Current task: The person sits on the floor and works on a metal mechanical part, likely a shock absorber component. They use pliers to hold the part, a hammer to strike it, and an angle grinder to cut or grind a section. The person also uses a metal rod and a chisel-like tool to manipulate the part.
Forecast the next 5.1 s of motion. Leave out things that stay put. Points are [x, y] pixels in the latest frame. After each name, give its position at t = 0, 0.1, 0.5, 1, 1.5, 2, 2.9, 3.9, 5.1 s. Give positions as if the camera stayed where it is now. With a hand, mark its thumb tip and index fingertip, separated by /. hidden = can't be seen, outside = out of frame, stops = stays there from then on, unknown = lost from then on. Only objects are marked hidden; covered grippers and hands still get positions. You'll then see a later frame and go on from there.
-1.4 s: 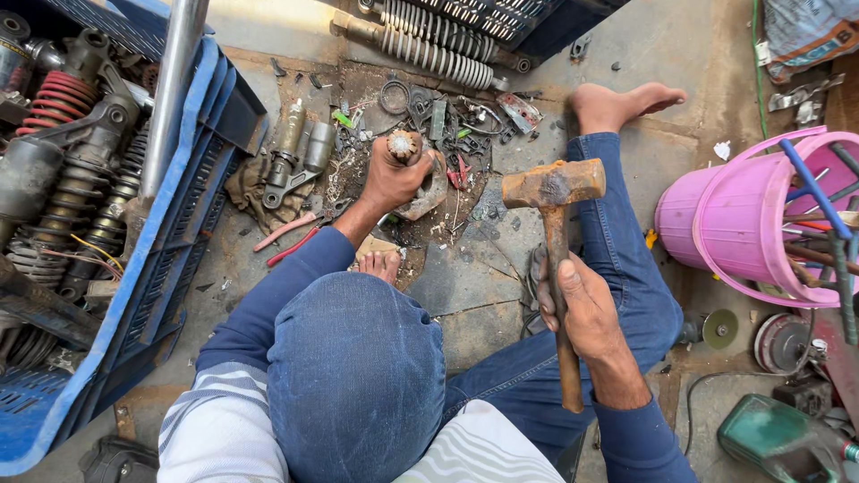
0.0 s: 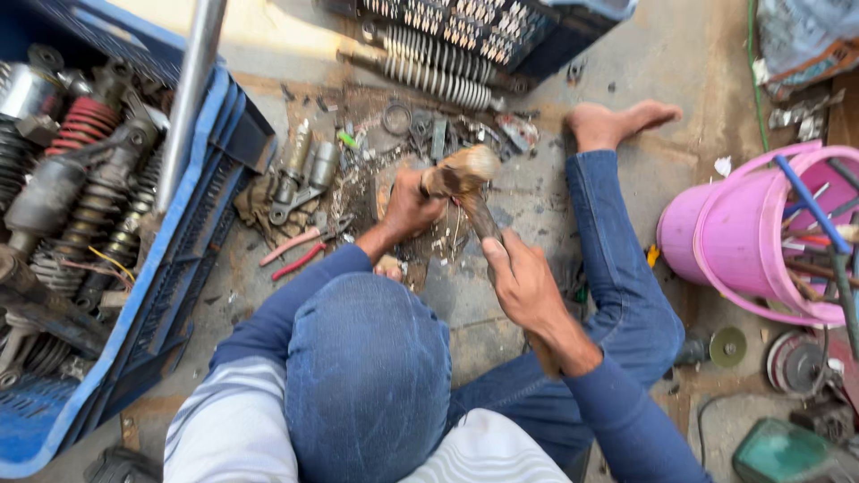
rusty hammer with wooden handle: [486, 228] [513, 223] [523, 212] [545, 241] [515, 261] [512, 265] [506, 268] stops
steel punch with mushroomed head: [429, 188] [430, 196] [435, 189] [341, 159] [373, 191] [385, 180] [368, 163] [369, 168] [367, 146]
short shock absorber rod with metal fitting: hidden hidden hidden [417, 212] [423, 208] [428, 203] [404, 194] [406, 195] [428, 167]
left hand: [446, 195]/[453, 195] [448, 198]/[450, 198] [447, 195]/[454, 190] [373, 156]/[359, 163] [383, 203]/[393, 181] [402, 191]/[395, 176] [390, 166]/[364, 155] [389, 174]/[365, 162] [393, 142]/[386, 169]
right hand: [487, 238]/[494, 252] [524, 246]/[516, 269] [518, 243]/[530, 255] [552, 246]/[533, 265] [495, 250]/[502, 261] [491, 260]/[496, 267] [485, 271]/[496, 277] stops

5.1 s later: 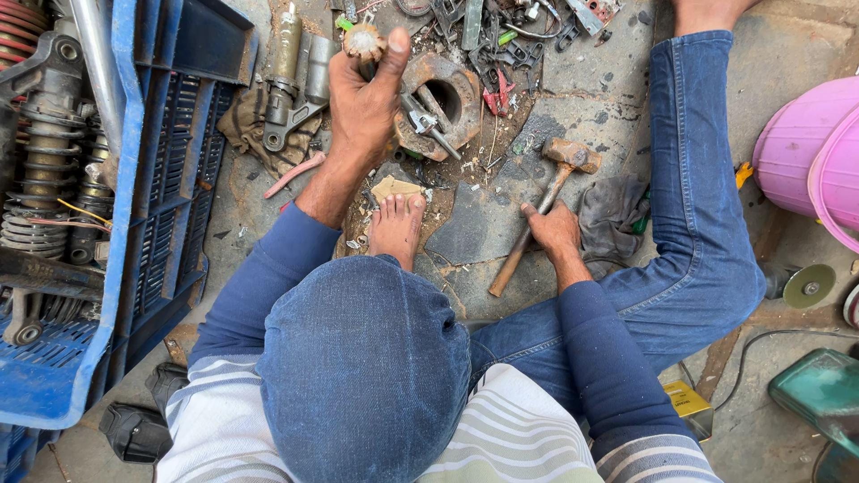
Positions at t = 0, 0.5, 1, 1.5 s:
steel punch with mushroomed head: [365, 51] [410, 68] [441, 85] [442, 92]
left hand: [401, 44]/[395, 84] [458, 65]/[433, 92] [491, 89]/[449, 95] [483, 99]/[470, 69]

